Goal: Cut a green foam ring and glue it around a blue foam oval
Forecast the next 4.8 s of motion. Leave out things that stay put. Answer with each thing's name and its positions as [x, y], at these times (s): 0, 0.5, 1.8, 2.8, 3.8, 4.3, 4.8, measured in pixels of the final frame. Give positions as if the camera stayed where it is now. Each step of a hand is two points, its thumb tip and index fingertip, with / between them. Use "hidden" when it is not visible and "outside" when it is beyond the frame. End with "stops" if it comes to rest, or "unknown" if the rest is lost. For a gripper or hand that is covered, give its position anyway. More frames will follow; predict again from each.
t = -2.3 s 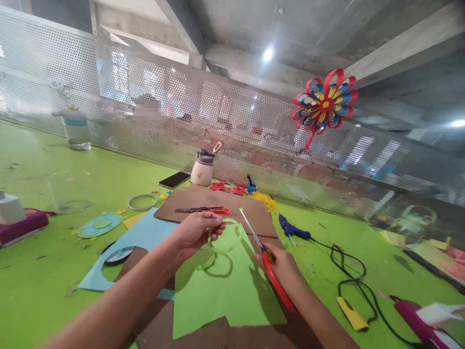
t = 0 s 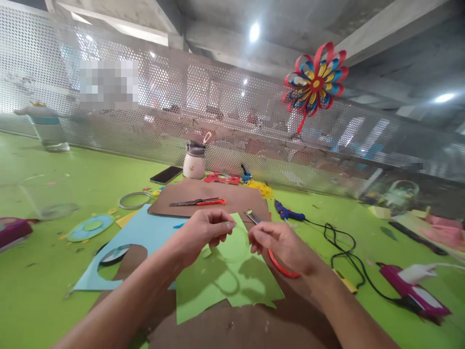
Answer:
green foam ring: [235, 242] [242, 233] [233, 239] [240, 239] [144, 172] [22, 225] [95, 168]
left hand: [238, 226]/[234, 229] [234, 215]/[234, 223] [235, 215]/[235, 228] [241, 226]/[238, 235] [131, 165]/[135, 168] [26, 197]/[23, 199] [86, 166]/[81, 166]
right hand: [253, 235]/[250, 246] [255, 227]/[255, 239] [243, 239]/[240, 248] [253, 227]/[252, 237] [240, 248]/[239, 256] [235, 249]/[235, 257] [218, 242]/[217, 248]

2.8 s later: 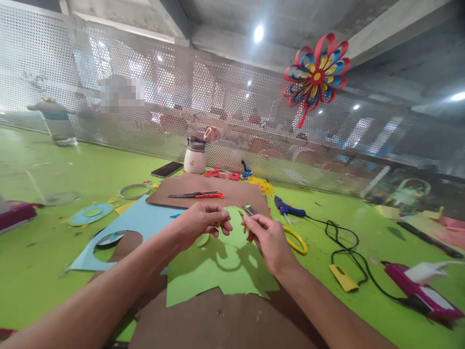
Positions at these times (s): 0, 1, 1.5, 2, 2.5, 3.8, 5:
green foam ring: [232, 227] [138, 156] [22, 202] [93, 152] [140, 156] [160, 178] [163, 173]
left hand: [233, 213]/[230, 222] [126, 150]/[129, 152] [27, 176]/[22, 177] [85, 151]/[79, 149] [133, 153]/[129, 152] [158, 170]/[161, 172] [157, 168]/[159, 169]
right hand: [246, 215]/[245, 226] [234, 237]/[233, 246] [229, 237]/[229, 246] [211, 230]/[210, 236] [225, 245]/[224, 251] [194, 231]/[196, 228] [211, 181]/[209, 178]

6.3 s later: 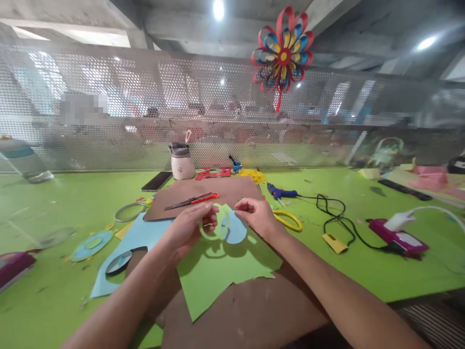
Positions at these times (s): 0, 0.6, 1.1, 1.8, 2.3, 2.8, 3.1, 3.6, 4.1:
green foam ring: [214, 223] [220, 232] [220, 230] [223, 226] stops
blue foam oval: [234, 228] [220, 233] [220, 232] [223, 226] stops
left hand: [213, 206]/[218, 211] [222, 215]/[224, 221] [220, 214]/[223, 219] [221, 215]/[225, 220] [223, 216]/[229, 218] [224, 216]/[229, 220] [224, 214]/[231, 216] [220, 212]/[231, 213] [218, 211]/[227, 217]
right hand: [235, 206]/[233, 205] [230, 212]/[228, 211] [225, 221]/[228, 211] [231, 216]/[232, 207] [232, 215]/[232, 204] [234, 207]/[232, 215] [232, 211]/[232, 221] [232, 212]/[228, 218] [233, 212]/[227, 218]

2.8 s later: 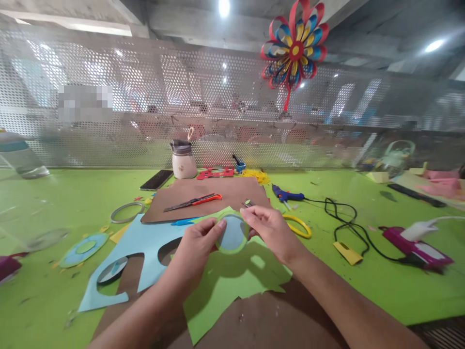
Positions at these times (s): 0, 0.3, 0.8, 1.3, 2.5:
green foam ring: [232, 233] [233, 233] [232, 234] [231, 235] [241, 231]
blue foam oval: [232, 233] [233, 233] [232, 233] [231, 235] [241, 231]
left hand: [231, 223]/[236, 227] [231, 221]/[238, 223] [227, 219]/[238, 220] [224, 217]/[234, 224] [234, 229]/[237, 238]

